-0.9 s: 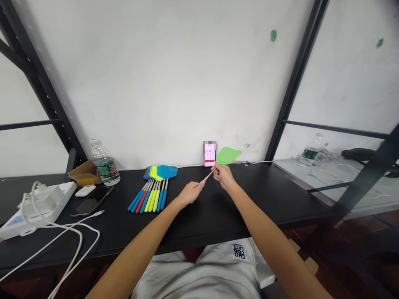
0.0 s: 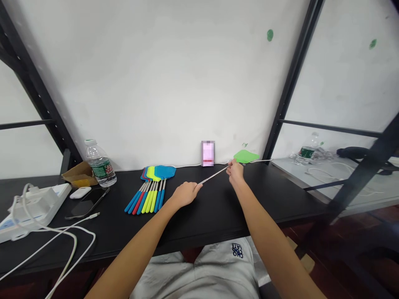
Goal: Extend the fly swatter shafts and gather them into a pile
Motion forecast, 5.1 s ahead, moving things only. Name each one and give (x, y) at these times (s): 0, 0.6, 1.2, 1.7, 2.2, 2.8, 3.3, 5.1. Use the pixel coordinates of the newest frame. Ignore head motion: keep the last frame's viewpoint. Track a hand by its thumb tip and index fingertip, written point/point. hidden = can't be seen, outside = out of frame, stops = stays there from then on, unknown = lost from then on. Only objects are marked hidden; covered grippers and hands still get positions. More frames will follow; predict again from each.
green fly swatter head: (246, 157) (253, 160) (238, 162) (228, 174) (228, 175) (221, 176) (210, 179) (167, 171)
telescopic metal swatter shaft: (216, 174) (219, 175) (210, 175) (203, 180) (205, 182) (202, 183) (197, 185) (164, 183)
green swatter handle grip: hidden hidden hidden (180, 187) (182, 188) hidden hidden (164, 202)
left hand: (202, 185)/(196, 194) (199, 188)/(193, 196) (197, 185)/(191, 192) (189, 184)/(178, 192) (193, 188)/(182, 192) (194, 188)/(184, 192) (197, 189)/(187, 192) (168, 185)/(166, 184)
right hand: (235, 157)/(232, 164) (242, 160)/(239, 166) (224, 161)/(219, 168) (236, 164)/(235, 170) (234, 168)/(236, 173) (227, 169)/(228, 175) (217, 172)/(219, 177) (219, 174)/(219, 178)

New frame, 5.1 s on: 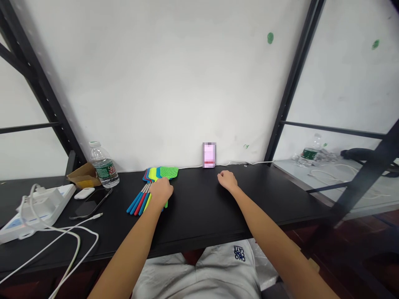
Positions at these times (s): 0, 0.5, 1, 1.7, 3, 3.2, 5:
green fly swatter head: (168, 172) (171, 173) (171, 173) (167, 173) (166, 172) (166, 173) (210, 172)
telescopic metal swatter shaft: (166, 184) (168, 185) (169, 184) (166, 184) (162, 183) hidden (198, 182)
green swatter handle grip: (166, 203) (166, 203) (167, 199) (164, 201) (157, 202) hidden hidden
left hand: (169, 186)/(167, 185) (169, 186)/(164, 183) (171, 183)/(149, 177) (169, 187)/(151, 179) (163, 185)/(152, 179) (163, 185)/(156, 180) (199, 184)/(198, 191)
right hand: (221, 175)/(220, 180) (221, 175)/(220, 180) (220, 176)/(220, 180) (220, 176)/(219, 180) (220, 176)/(219, 181) (220, 176)/(219, 181) (197, 179)/(203, 184)

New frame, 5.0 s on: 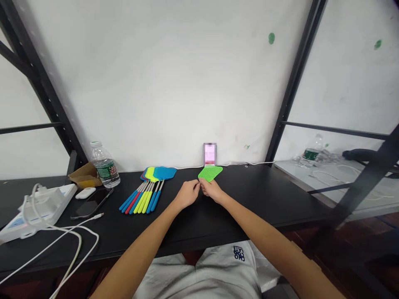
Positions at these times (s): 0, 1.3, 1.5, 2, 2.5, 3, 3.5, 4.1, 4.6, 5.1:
telescopic metal swatter shaft: (199, 183) (196, 189) (196, 190) (200, 184) (204, 181) (204, 181) (205, 180) (207, 174) (211, 175) (212, 175)
green swatter handle grip: hidden (177, 212) (177, 211) (191, 191) hidden hidden hidden hidden hidden (203, 190)
left hand: (200, 185)/(199, 191) (203, 191)/(200, 195) (203, 191)/(199, 194) (200, 187)/(196, 194) (204, 183)/(199, 194) (206, 183)/(194, 193) (205, 182)/(193, 193) (204, 179)/(201, 190) (208, 186)/(209, 191) (211, 184)/(204, 191)
right hand: (197, 179)/(204, 184) (199, 183)/(204, 192) (197, 184)/(203, 191) (202, 177)/(206, 186) (201, 176)/(208, 185) (200, 177)/(207, 186) (201, 176)/(208, 187) (205, 169)/(204, 177) (212, 170)/(216, 175) unknown

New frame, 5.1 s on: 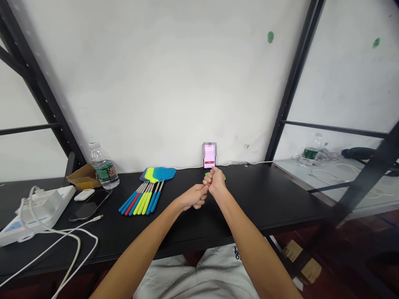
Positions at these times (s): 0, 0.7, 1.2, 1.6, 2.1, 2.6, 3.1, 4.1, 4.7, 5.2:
telescopic metal swatter shaft: (212, 175) (213, 174) (213, 174) (211, 176) (212, 174) (212, 174) (211, 176) (214, 181) (201, 181) (202, 183)
green swatter handle grip: (203, 191) (206, 189) (204, 191) (201, 192) (204, 188) (204, 188) (203, 188) (192, 192) (195, 186) (195, 186)

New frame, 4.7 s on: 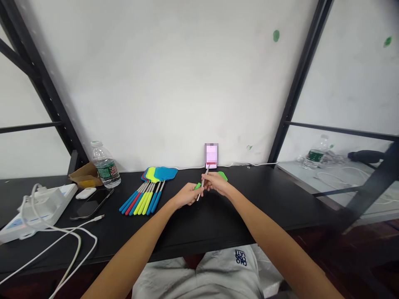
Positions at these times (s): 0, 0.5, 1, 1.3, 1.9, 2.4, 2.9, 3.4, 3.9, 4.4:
telescopic metal swatter shaft: (203, 182) (204, 184) (205, 186) (206, 185) (215, 175) (215, 175) (212, 175) (210, 176) (202, 179) (199, 179)
left hand: (206, 187)/(201, 194) (205, 186)/(201, 195) (203, 184)/(200, 193) (204, 186)/(201, 194) (203, 187)/(203, 192) (204, 189)/(204, 193) (203, 187)/(203, 191) (205, 188)/(203, 190) (205, 188)/(193, 195) (205, 188)/(192, 194)
right hand: (202, 175)/(203, 179) (201, 179)/(203, 185) (201, 179)/(204, 185) (203, 177)/(206, 183) (217, 166)/(216, 174) (217, 167)/(216, 174) (210, 169)/(209, 177) (217, 165)/(213, 172) (206, 169)/(202, 177) (200, 172)/(197, 180)

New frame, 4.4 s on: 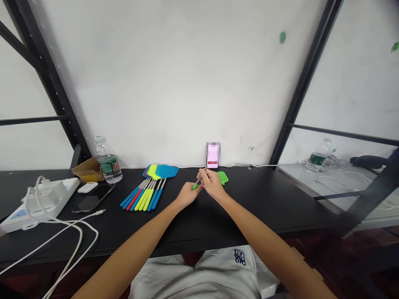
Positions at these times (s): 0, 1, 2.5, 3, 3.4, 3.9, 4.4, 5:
green fly swatter head: (221, 177) (214, 176) (222, 163) (221, 163) (219, 164) stops
left hand: (205, 186)/(193, 192) (205, 181)/(199, 190) (205, 184)/(202, 194) stops
right hand: (201, 170)/(198, 178) (211, 170)/(213, 171) (218, 165)/(218, 169) (217, 166)/(217, 170) (215, 168)/(217, 173) (214, 169)/(216, 173) stops

